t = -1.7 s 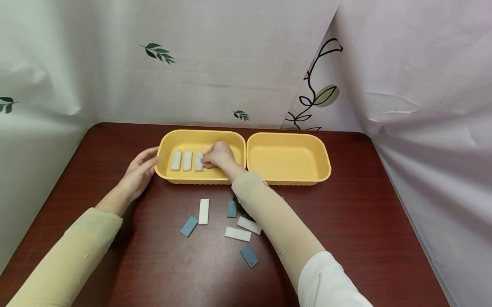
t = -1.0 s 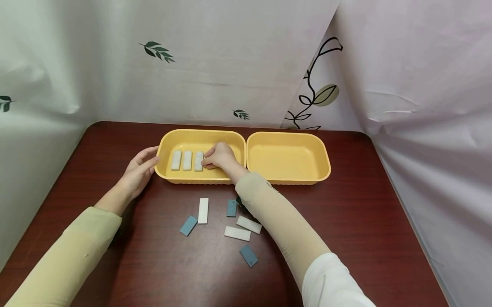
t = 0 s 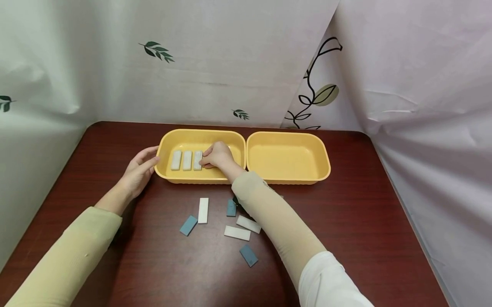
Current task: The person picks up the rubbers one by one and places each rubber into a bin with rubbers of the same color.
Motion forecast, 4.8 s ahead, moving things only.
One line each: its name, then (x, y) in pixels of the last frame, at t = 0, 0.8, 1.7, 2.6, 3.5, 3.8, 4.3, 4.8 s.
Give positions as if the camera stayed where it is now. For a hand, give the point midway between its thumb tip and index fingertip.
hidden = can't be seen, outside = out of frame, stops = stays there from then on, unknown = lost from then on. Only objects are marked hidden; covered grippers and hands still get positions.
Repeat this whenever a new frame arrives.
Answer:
right hand: (195, 160) (197, 157) (200, 166) (221, 195) (238, 217) (241, 223) (243, 227) (244, 228)

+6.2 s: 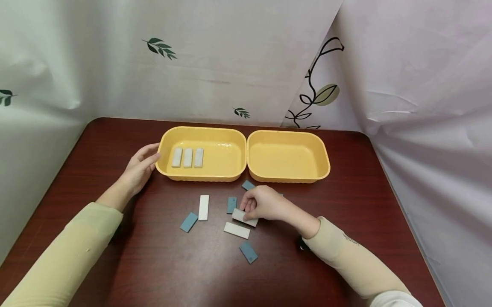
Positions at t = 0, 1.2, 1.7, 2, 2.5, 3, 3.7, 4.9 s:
white rectangular rubber: (245, 217) (222, 177) (218, 165) (216, 162) (210, 158) stops
right hand: (239, 218) (216, 174) (213, 162) (211, 158) (205, 154) (203, 153) (204, 154) (207, 157)

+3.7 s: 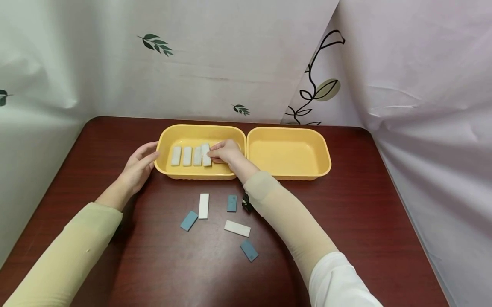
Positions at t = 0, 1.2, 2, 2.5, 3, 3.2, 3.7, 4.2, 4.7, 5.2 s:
right hand: (203, 152) (207, 155) (206, 157) (205, 159) (205, 158) (205, 158) (205, 158) (204, 155) (204, 151) (206, 164)

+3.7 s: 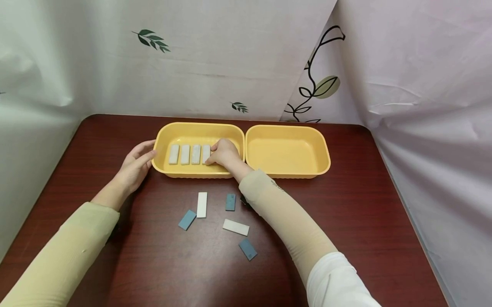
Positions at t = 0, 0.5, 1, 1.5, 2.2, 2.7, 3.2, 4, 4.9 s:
right hand: (203, 157) (202, 153) (202, 149) (203, 163) (211, 195) (220, 209) (224, 222) (224, 228) (223, 231)

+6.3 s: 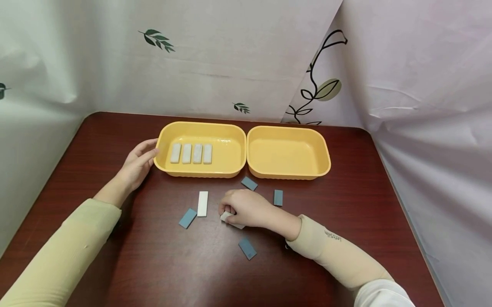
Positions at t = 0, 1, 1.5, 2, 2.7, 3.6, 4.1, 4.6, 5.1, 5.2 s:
white rectangular rubber: (232, 220) (225, 187) (226, 160) (225, 153) (221, 151) (218, 152) stops
right hand: (220, 220) (217, 180) (220, 153) (221, 144) (217, 141) (214, 142) (215, 144) (215, 143) (213, 146) (213, 147)

